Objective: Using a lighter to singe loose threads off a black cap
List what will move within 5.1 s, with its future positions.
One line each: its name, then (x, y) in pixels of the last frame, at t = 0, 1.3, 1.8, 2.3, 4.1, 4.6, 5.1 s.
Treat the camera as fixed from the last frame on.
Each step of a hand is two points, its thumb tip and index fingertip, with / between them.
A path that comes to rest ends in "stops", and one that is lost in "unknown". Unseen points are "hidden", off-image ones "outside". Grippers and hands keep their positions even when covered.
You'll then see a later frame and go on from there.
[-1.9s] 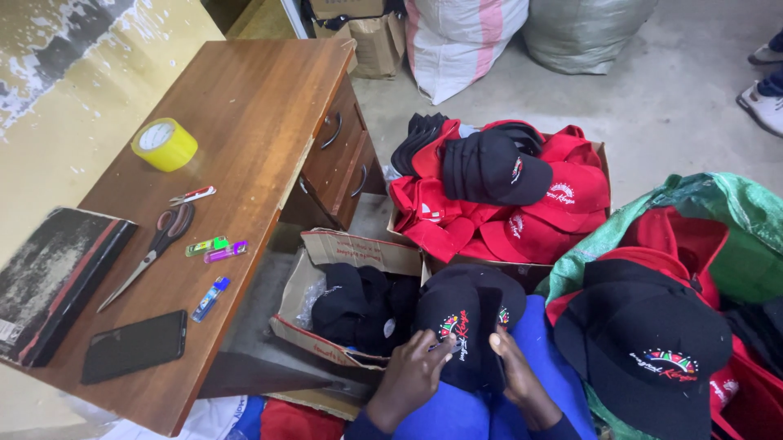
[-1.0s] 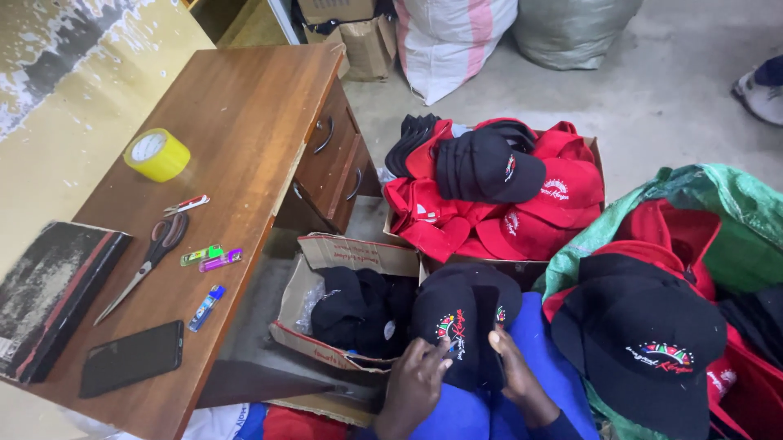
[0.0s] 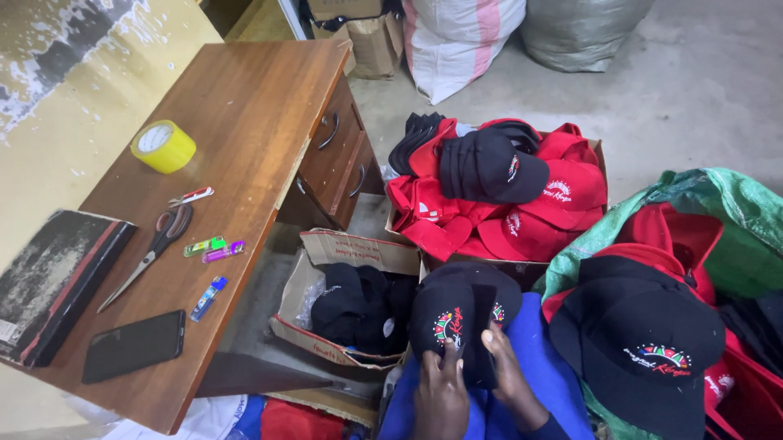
black cap with colorful embroidered logo: (447, 323) (455, 331) (439, 343) (448, 326) (447, 334) (438, 332) hidden
left hand: (460, 367)/(450, 342) (417, 339)/(407, 310) (407, 318)/(411, 305) (442, 349)/(451, 330) (428, 352)/(421, 317) (410, 322)/(413, 313) (215, 329)/(191, 315)
right hand: (489, 336)/(487, 322) (504, 335)/(510, 314) (495, 353)/(497, 337) (479, 340)/(463, 328) unknown

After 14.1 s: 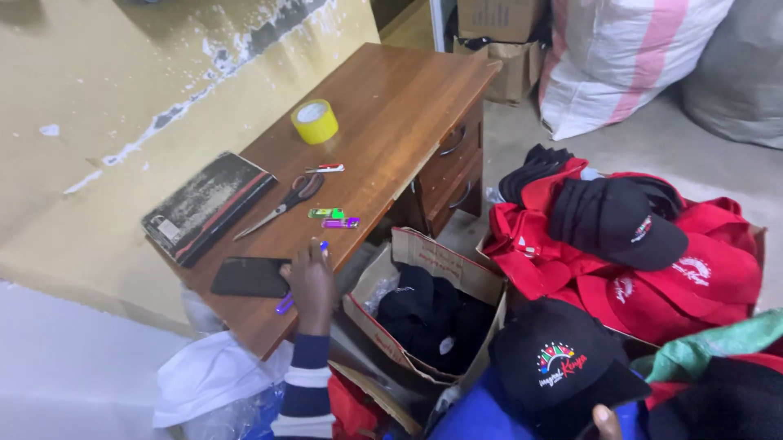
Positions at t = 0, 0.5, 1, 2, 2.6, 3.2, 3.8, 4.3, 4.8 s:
purple lighter: (288, 301) (389, 335) (506, 373) hidden hidden hidden hidden hidden hidden
left hand: (328, 255)/(315, 239) (308, 312)/(297, 285) (517, 377)/(526, 351) (525, 365)/(537, 352) (520, 359)/(538, 355) (525, 361)/(538, 355) stops

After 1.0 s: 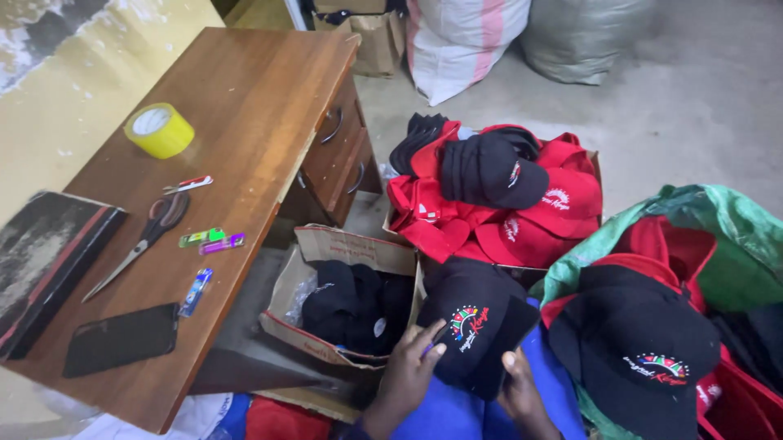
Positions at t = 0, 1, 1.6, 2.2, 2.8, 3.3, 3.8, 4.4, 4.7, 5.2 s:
left hand: (439, 349)/(443, 323) (441, 338)/(449, 322) (436, 334)/(450, 325) (440, 334)/(450, 324) stops
right hand: outside/(485, 404) (494, 369)/(487, 329) (493, 372)/(481, 337) (490, 374)/(480, 334) (487, 378)/(482, 335) stops

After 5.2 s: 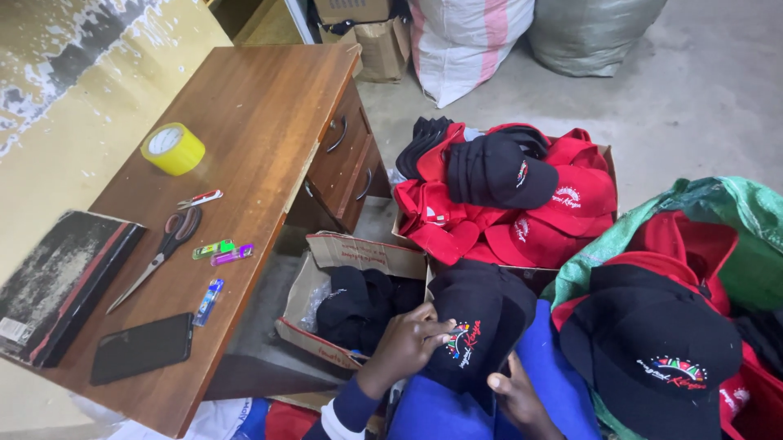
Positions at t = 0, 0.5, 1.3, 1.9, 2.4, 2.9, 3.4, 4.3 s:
purple lighter: hidden (423, 333) hidden hidden hidden hidden hidden (391, 308)
left hand: (444, 339)/(454, 328) (444, 337)/(433, 300) (460, 367)/(461, 333) (443, 354)/(457, 337) (445, 353)/(460, 341) (446, 351)/(460, 341) (444, 347)/(463, 340) (406, 316)/(402, 319)
right hand: (490, 380)/(486, 335) (500, 367)/(489, 333) (519, 345)/(531, 306) (508, 347)/(493, 320) (508, 345)/(492, 320) (509, 344)/(491, 321) (511, 342)/(491, 320) (531, 385)/(525, 320)

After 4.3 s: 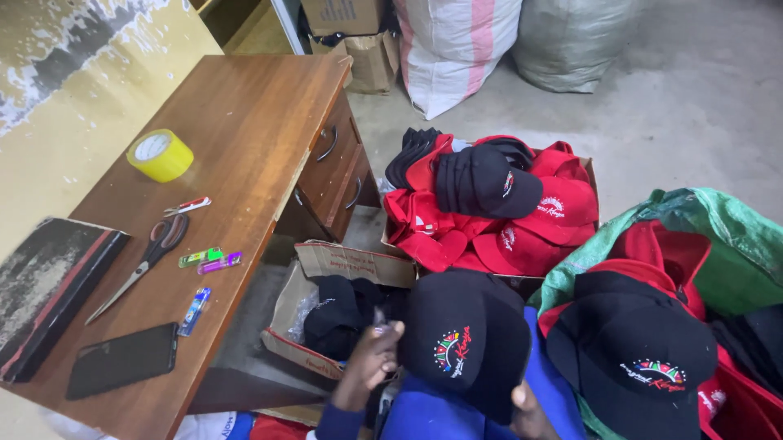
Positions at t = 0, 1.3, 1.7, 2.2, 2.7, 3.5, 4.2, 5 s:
black cap with colorful embroidered logo: (462, 342) (447, 377) (448, 364) (464, 346) (459, 351) (448, 345) (449, 347) (455, 346)
purple lighter: (379, 320) hidden (397, 316) hidden hidden (418, 369) (422, 370) (426, 365)
left hand: (395, 327)/(391, 331) (412, 331)/(415, 336) (406, 315)/(423, 317) (398, 335)/(404, 312) (407, 346)/(407, 322) (433, 382)/(434, 344) (435, 383)/(440, 356) (436, 377)/(447, 353)
right hand: (518, 391)/(511, 328) (464, 418)/(461, 411) (465, 417)/(467, 393) (551, 368)/(508, 339) (521, 370)/(501, 333) (485, 352)/(464, 343) (485, 365)/(459, 345) (489, 361)/(468, 347)

